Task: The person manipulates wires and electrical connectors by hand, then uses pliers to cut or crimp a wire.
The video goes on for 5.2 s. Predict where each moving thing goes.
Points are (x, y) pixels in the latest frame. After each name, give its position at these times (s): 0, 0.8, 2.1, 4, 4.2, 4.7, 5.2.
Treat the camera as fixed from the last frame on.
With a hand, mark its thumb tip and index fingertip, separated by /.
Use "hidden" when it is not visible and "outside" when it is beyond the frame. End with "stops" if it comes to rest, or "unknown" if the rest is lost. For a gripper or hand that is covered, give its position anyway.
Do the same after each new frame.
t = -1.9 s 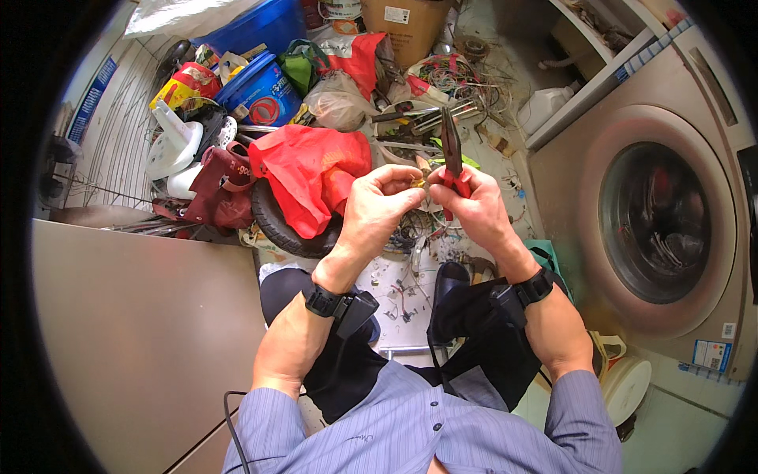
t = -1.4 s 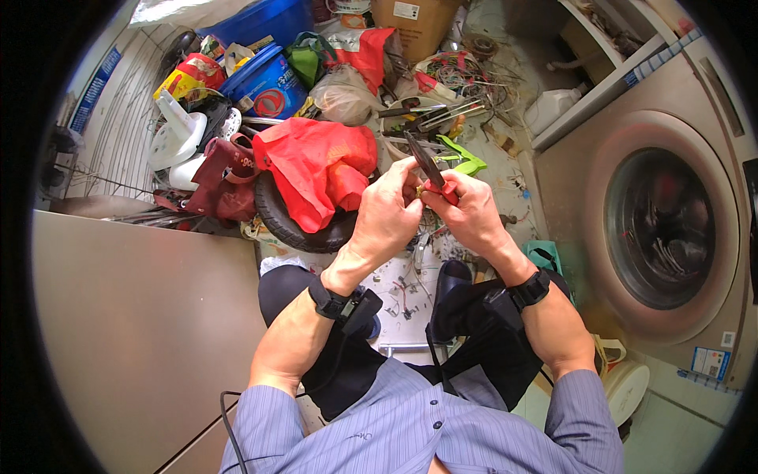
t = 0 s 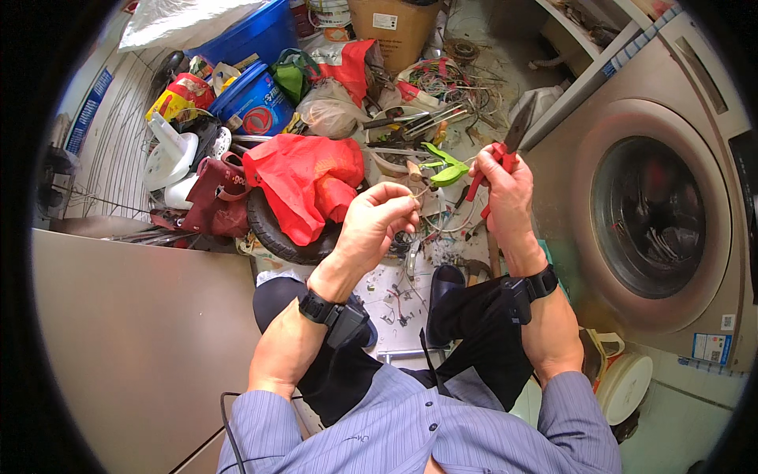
red-handled long-nose pliers: (506, 152) (551, 147) (447, 163) (528, 143) (528, 145) (544, 148) (506, 145)
thin beige wire: (444, 180) (468, 182) (418, 194) (476, 175) (478, 178) (498, 183) (464, 188)
small yellow wire sleeve: hidden hidden hidden (432, 205) (433, 211) (459, 213) (433, 233)
left hand: (410, 201)/(410, 196) (409, 217)/(409, 214) (407, 210)/(413, 205) (414, 207)/(422, 200) (423, 218)/(422, 211) (392, 221)/(401, 213) (425, 233)/(434, 234)
right hand: (484, 154)/(484, 155) (540, 144)/(537, 146) (426, 172)/(424, 178) (509, 138)/(504, 139) (508, 139)/(502, 140) (524, 138)/(519, 141) (481, 141)/(476, 148)

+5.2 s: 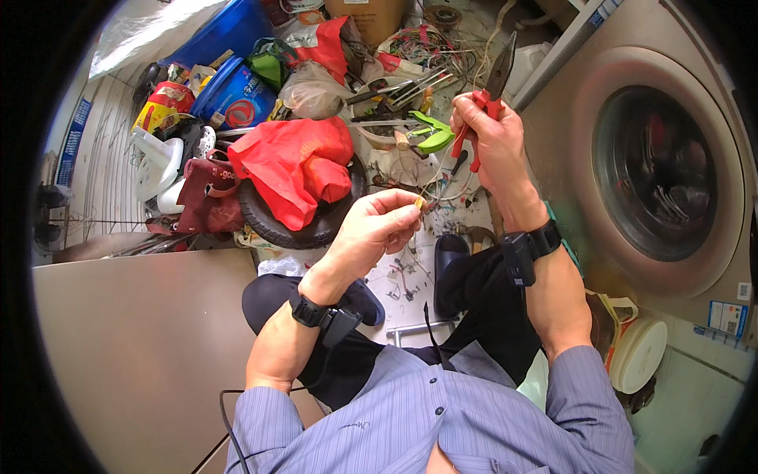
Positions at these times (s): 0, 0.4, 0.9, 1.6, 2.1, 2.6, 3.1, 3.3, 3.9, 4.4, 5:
red-handled long-nose pliers: (489, 101) (415, 144) (410, 163) (415, 160) (410, 149) (413, 173) (398, 207) (407, 196) (418, 191) (420, 195) (427, 197)
thin beige wire: (448, 152) (398, 157) (399, 172) (335, 136) (397, 184) (405, 220) (345, 177) (362, 189) (372, 172) (380, 171) (384, 173)
small yellow wire sleeve: (419, 203) (399, 177) hidden hidden hidden (390, 282) hidden hidden hidden hidden hidden
left hand: (411, 204)/(422, 203) (393, 183)/(395, 180) (389, 171)/(397, 171) (334, 142)/(348, 146) (399, 191)/(402, 197) (395, 255)/(405, 230) (355, 184)/(366, 182) (344, 173)/(356, 171) (369, 179)/(373, 181) (373, 181)/(378, 184) (377, 189)/(379, 191)
right hand: (461, 100)/(457, 107) (404, 161)/(406, 168) (400, 189)/(406, 191) (403, 189)/(411, 197) (397, 167)/(401, 175) (408, 196)/(412, 197) (398, 232)/(403, 226) (401, 221)/(406, 219) (422, 204)/(423, 195) (424, 203)/(429, 196) (425, 206)/(435, 198)

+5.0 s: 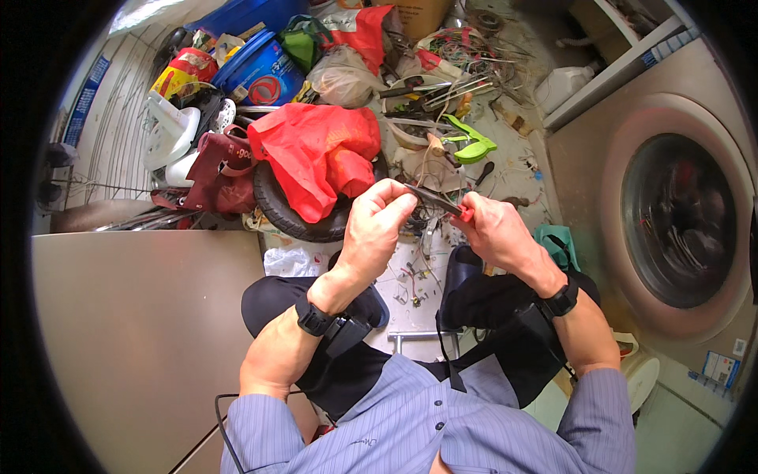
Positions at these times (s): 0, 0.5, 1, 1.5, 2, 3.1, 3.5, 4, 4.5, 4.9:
red-handled long-nose pliers: (459, 211) (466, 199) (476, 182) (490, 167) (494, 160) (472, 173) (478, 172) (457, 202) (439, 221) (439, 224)
thin beige wire: (420, 180) (424, 186) (421, 188) (422, 194) (411, 204) (442, 232) (437, 230) (397, 196) (407, 193) (407, 193)
left hand: (413, 197)/(414, 199) (417, 193)/(419, 198) (410, 211)/(410, 215) (405, 224)/(403, 229) (404, 225)/(406, 228) (435, 241)/(439, 252) (427, 238)/(434, 248) (389, 207)/(400, 214) (395, 208)/(404, 216) (398, 207)/(407, 213)
right hand: (457, 220)/(468, 214) (462, 207)/(475, 199) (470, 197)/(482, 195) (490, 176)/(501, 179) (481, 168)/(476, 175) (452, 191)/(449, 199) (461, 186)/(456, 195) (454, 217)/(459, 215) (448, 232)/(450, 224) (448, 233)/(456, 229)

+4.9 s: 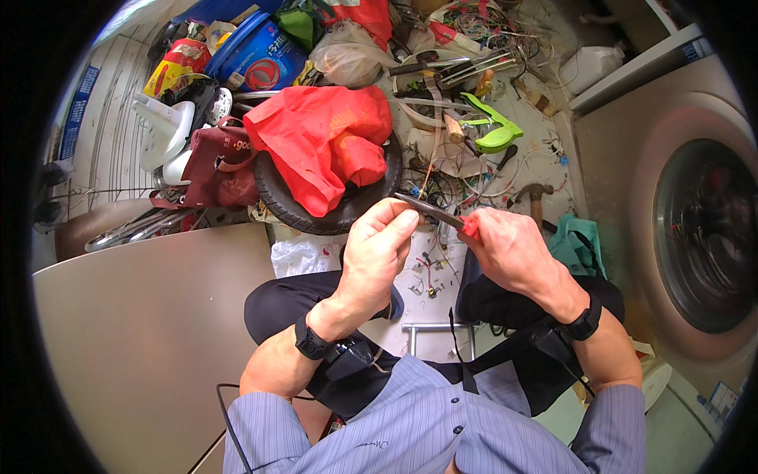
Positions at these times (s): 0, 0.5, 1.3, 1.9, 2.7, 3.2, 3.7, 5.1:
red-handled long-nose pliers: (459, 224) (457, 220) (481, 186) (476, 182) (476, 183) (450, 202) (483, 165) (437, 214)
thin beige wire: (423, 190) (421, 189) (426, 190) (410, 190) (412, 185) (400, 183) (408, 183) (397, 179)
left hand: (412, 210)/(423, 215) (410, 212)/(420, 219) (419, 207)/(421, 218) (405, 212)/(410, 222) (408, 210)/(422, 219) (353, 176)/(359, 220) (351, 198)/(354, 241) (338, 189)/(347, 229)
right hand: (469, 235)/(479, 230) (466, 232)/(474, 228) (484, 202)/(491, 195) (480, 199)/(486, 192) (476, 198)/(486, 194) (450, 220)/(462, 213) (479, 182)/(484, 182) (441, 235)/(450, 227)

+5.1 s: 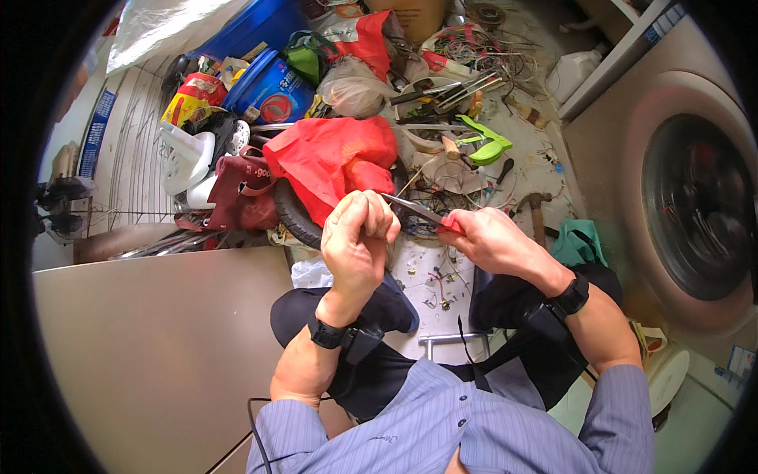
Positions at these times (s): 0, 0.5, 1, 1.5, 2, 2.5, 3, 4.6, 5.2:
red-handled long-nose pliers: (441, 220) (482, 171) (446, 218) (445, 224) (472, 186) (454, 224) (472, 186) (471, 205) (470, 227)
thin beige wire: (403, 190) (415, 190) (402, 187) (412, 192) (409, 197) (413, 196) (420, 204) (427, 207) (426, 216)
left hand: (355, 196)/(363, 230) (362, 212)/(364, 248) (352, 202)/(357, 238) (380, 206)/(380, 238) (389, 233)/(387, 259) (430, 259)/(416, 268) (434, 279)/(417, 285) (420, 222)/(425, 220) (418, 224)/(425, 227)
right hand: (445, 238)/(453, 231) (481, 184)/(487, 184) (451, 241)/(456, 236) (451, 243)/(461, 236) (472, 204)/(476, 203) (461, 238)/(470, 232) (474, 204)/(481, 205) (472, 225)/(482, 226) (474, 242)/(482, 242)

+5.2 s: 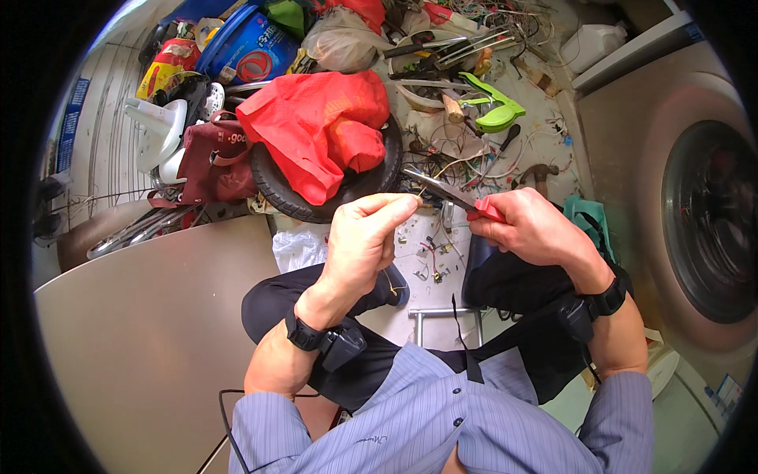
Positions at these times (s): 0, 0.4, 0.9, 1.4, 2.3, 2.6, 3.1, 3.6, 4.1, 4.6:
red-handled long-nose pliers: (471, 207) (471, 214) (487, 192) (470, 209) (472, 210) (472, 206) (465, 202) (469, 194) (469, 185) (487, 165)
thin beige wire: (420, 193) (431, 192) (424, 200) (430, 209) (410, 187) (406, 181) (416, 190) (418, 182) (415, 187) (424, 178)
left hand: (410, 204)/(418, 207) (417, 209)/(417, 215) (412, 211)/(414, 219) (419, 218)/(426, 223) (401, 194)/(415, 205) (395, 188)/(409, 198) (406, 196)/(417, 208) unknown
right hand: (476, 227)/(485, 225) (478, 231)/(486, 224) (487, 212)/(498, 212) (475, 233)/(483, 236) (482, 232)/(483, 219) (480, 229)/(485, 220) (474, 211)/(491, 207) (471, 208)/(486, 198) (469, 207)/(476, 195) (485, 181)/(499, 176)

